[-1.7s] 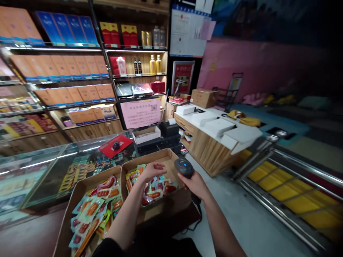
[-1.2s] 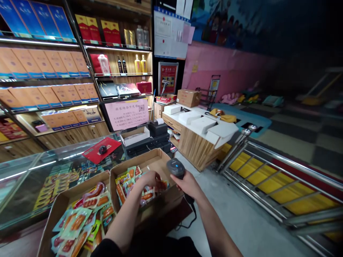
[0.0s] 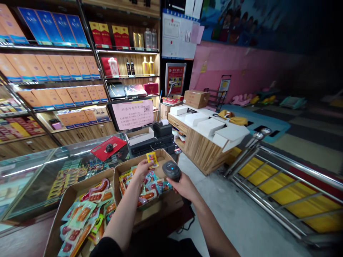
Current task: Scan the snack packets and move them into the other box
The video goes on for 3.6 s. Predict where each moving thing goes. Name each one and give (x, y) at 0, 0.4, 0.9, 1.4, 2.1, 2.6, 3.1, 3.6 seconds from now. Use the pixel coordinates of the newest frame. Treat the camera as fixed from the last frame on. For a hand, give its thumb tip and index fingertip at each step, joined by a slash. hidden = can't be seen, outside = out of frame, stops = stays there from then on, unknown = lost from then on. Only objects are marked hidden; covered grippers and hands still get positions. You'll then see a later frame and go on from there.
handheld barcode scanner: (172, 172) (169, 174) (169, 174) (153, 169) (165, 169) (175, 169) (169, 169) (157, 175)
yellow snack packet: (152, 160) (152, 161) (152, 162) (102, 176) hidden hidden hidden hidden
left hand: (156, 161)/(152, 161) (155, 160)/(150, 160) (155, 161)/(150, 160) (106, 175)/(101, 176) (128, 170)/(123, 170) (165, 188)/(162, 181) (165, 184)/(166, 182) (142, 163)/(136, 164)
right hand: (167, 178)/(170, 179) (165, 180)/(166, 175) (164, 181)/(165, 178) (149, 177)/(151, 174) (162, 175)/(165, 175) (169, 175)/(173, 178) (165, 175)/(166, 175) (154, 184)/(156, 180)

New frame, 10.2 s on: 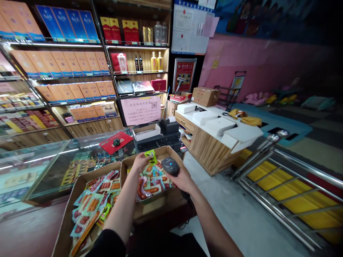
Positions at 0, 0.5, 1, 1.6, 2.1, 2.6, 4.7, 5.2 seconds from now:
handheld barcode scanner: hidden (173, 169) (173, 173) (168, 168) (165, 165) (178, 167) (160, 164) (167, 165)
lime green snack packet: (150, 157) (158, 162) (160, 161) (123, 164) hidden hidden hidden hidden
yellow-orange snack packet: hidden hidden hidden hidden hidden (161, 164) (106, 171) hidden
left hand: (155, 156)/(150, 155) (160, 164)/(160, 156) (162, 159)/(158, 158) (123, 163)/(118, 164) (106, 168)/(103, 169) (161, 166)/(161, 162) (109, 167)/(105, 169) (112, 163)/(110, 163)

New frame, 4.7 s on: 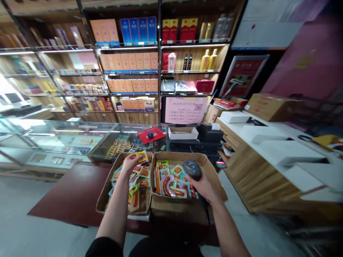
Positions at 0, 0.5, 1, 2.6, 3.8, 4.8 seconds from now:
handheld barcode scanner: (192, 170) (201, 175) (211, 180) (200, 182) hidden (209, 182)
left hand: (144, 155)/(140, 155) (148, 152)/(145, 151) (180, 174)/(183, 169) (179, 162)/(176, 161) (177, 168)/(175, 168) (190, 166)/(187, 161)

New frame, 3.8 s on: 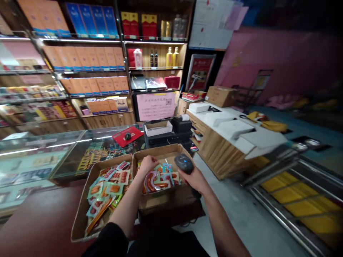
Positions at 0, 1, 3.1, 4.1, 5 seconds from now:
handheld barcode scanner: hidden (186, 167) hidden (178, 171) (179, 166)
lime green snack packet: hidden hidden hidden (161, 155) (142, 161)
left hand: (158, 163)/(157, 163) (169, 157)/(166, 154) (164, 172)/(159, 166) (162, 154)/(159, 153) (142, 160)/(137, 161)

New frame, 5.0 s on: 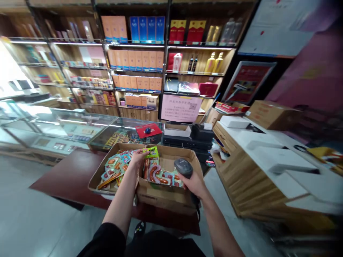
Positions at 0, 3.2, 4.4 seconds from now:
handheld barcode scanner: (183, 168) (171, 163) (193, 167)
left hand: (152, 151)/(147, 151) (138, 152)/(134, 154) (172, 160)/(171, 155)
right hand: (177, 174)/(180, 174) (165, 170)/(168, 173) (185, 169)/(187, 174)

